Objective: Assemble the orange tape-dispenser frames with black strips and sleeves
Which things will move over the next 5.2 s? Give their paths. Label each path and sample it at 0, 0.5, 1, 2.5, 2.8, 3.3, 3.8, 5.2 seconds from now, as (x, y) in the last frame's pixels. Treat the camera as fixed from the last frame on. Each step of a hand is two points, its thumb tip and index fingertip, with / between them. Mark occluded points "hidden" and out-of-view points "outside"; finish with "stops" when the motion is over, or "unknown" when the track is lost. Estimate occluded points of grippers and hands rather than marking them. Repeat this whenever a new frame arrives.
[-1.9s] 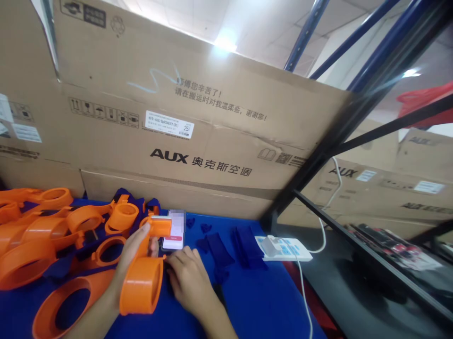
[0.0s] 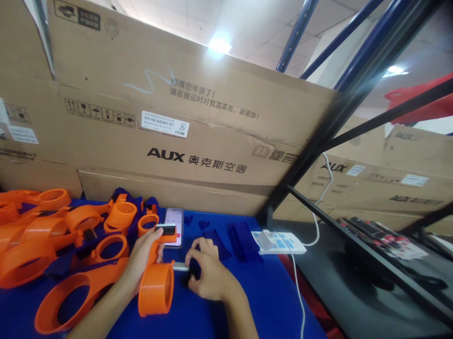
orange tape-dispenser frame: (156, 277) (159, 280) (160, 283) (164, 286) (164, 285) (166, 285) (161, 286) (168, 283)
black metal blade strip: (166, 230) (169, 232) (172, 235) (174, 239) (174, 239) (175, 239) (173, 238) (167, 240)
small dark blue side plate: (195, 268) (202, 252) (201, 243) hidden hidden hidden hidden (181, 240)
left hand: (164, 227)/(161, 243) (167, 231)/(162, 241) (169, 234)/(165, 243) (172, 236)/(170, 240) (173, 236)/(172, 240) (175, 237)/(173, 239) (171, 235)/(168, 241) (178, 240)/(174, 234)
right hand: (198, 276)/(189, 266) (202, 255)/(197, 246) (203, 241)/(199, 237) (189, 239)/(189, 240) (188, 241)/(189, 229) (189, 241)/(190, 236) (191, 241)/(189, 235) (182, 246)/(186, 228)

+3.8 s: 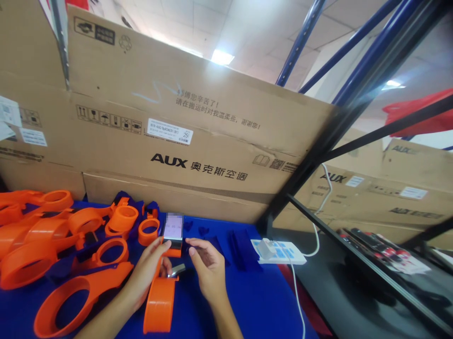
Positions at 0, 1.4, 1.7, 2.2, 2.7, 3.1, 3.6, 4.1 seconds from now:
orange tape-dispenser frame: (160, 292) (167, 289) (169, 290) (163, 297) (159, 302) (162, 300) (165, 296) (161, 300)
small dark blue side plate: hidden (182, 246) (185, 243) (182, 248) (181, 253) (179, 251) (177, 253) (181, 257)
left hand: (172, 240)/(168, 246) (178, 246)/(175, 240) (177, 246)/(175, 241) (176, 245)/(178, 244) (176, 246)/(178, 246) (176, 244)/(179, 242) (174, 243)/(173, 239) (176, 249)/(176, 243)
right hand: (191, 247)/(189, 241) (183, 252)/(187, 234) (185, 252)/(190, 234) (183, 257)/(187, 240) (184, 260)/(182, 246) (180, 259)/(180, 255) (181, 257)/(181, 259) (180, 265)/(185, 270)

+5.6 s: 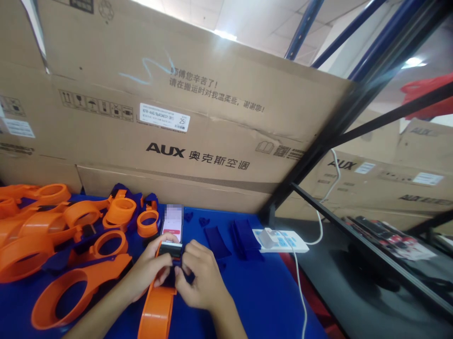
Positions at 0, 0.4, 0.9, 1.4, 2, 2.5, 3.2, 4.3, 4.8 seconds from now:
orange tape-dispenser frame: (157, 299) (151, 300) (145, 306) (163, 296) (163, 296) (181, 286) (160, 279) (154, 277) (162, 261)
black metal blade strip: (171, 249) (168, 248) (173, 246) (179, 244) (178, 243) (184, 235) (172, 230) (172, 230) hidden
small dark blue side plate: (180, 265) (180, 268) (173, 271) (182, 255) (181, 251) (196, 244) (182, 238) (181, 236) (173, 220)
dark blue plastic sleeve: (217, 242) (217, 242) (217, 242) (217, 242) (217, 242) (217, 242) (217, 242) (203, 232) (204, 233)
left hand: (173, 257)/(176, 242) (178, 250)/(178, 235) (170, 238)/(179, 226) (186, 258)/(190, 236) (185, 255)/(190, 237) (174, 240)/(179, 227) (164, 232)/(168, 224) stops
right hand: (181, 267)/(191, 275) (175, 274)/(185, 280) (177, 268)/(167, 251) (185, 250)/(185, 249) (184, 246)/(185, 251) (196, 232)/(184, 246) (184, 243)/(183, 250) (204, 245)/(203, 235) (207, 242)/(204, 234)

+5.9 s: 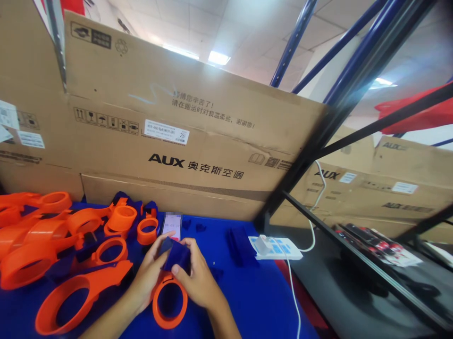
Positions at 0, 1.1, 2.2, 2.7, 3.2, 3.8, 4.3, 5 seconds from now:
orange tape-dispenser frame: (170, 290) (174, 283) (172, 274) (173, 274) (159, 248) (154, 251) (174, 262) (176, 264)
dark blue plastic sleeve: (176, 256) (182, 251) (175, 253) (181, 258) (176, 264) (171, 265) (188, 255) (188, 245)
left hand: (173, 245)/(172, 232) (173, 246)/(168, 227) (175, 251)/(162, 223) (173, 254)/(166, 226) (169, 251)/(159, 227) (165, 249)/(156, 235) (170, 255)/(167, 225) (175, 248)/(172, 224)
right hand: (173, 266)/(178, 244) (186, 255)/(185, 241) (180, 258)/(178, 245) (176, 267)/(180, 241) (168, 274)/(174, 245) (165, 279)/(169, 251) (181, 263)/(186, 239) (187, 253)/(187, 234)

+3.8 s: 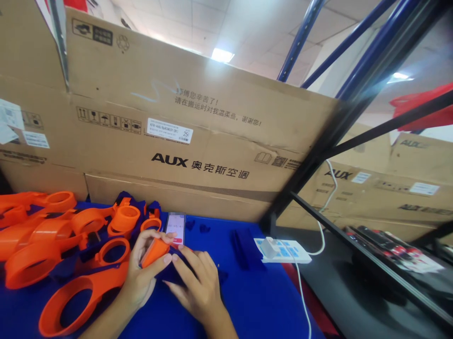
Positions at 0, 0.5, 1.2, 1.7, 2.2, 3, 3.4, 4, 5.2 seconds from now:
orange tape-dispenser frame: (156, 254) (174, 266) (179, 271) (220, 246) stops
small dark blue side plate: hidden hidden (182, 227) (221, 218) (219, 222) (216, 219) stops
dark blue plastic sleeve: (174, 268) (192, 258) (191, 248) hidden hidden hidden hidden hidden hidden
left hand: (168, 252)/(158, 237) (173, 258)/(169, 227) (178, 250)/(175, 225) (176, 246)/(180, 236) (178, 250)/(182, 244) (181, 254)/(185, 252) stops
right hand: (167, 282)/(172, 253) (184, 266)/(189, 241) (190, 256)/(190, 236) (226, 237)/(231, 227) (227, 237)/(227, 227) (239, 244)/(241, 239) (236, 240)/(236, 241) (240, 242)/(238, 236) (232, 243)/(236, 250)

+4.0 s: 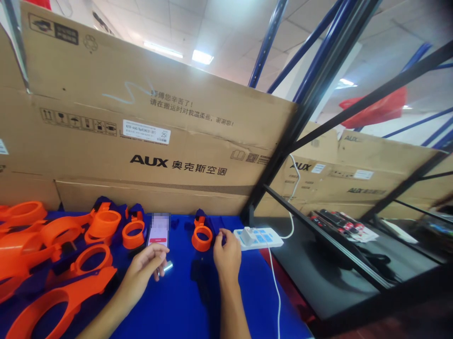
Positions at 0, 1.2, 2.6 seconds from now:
left hand: (164, 251)/(168, 251) (164, 251)/(168, 251) (173, 260)/(175, 260)
right hand: (221, 234)/(220, 229) (215, 235)/(218, 241) (216, 230)/(217, 239)

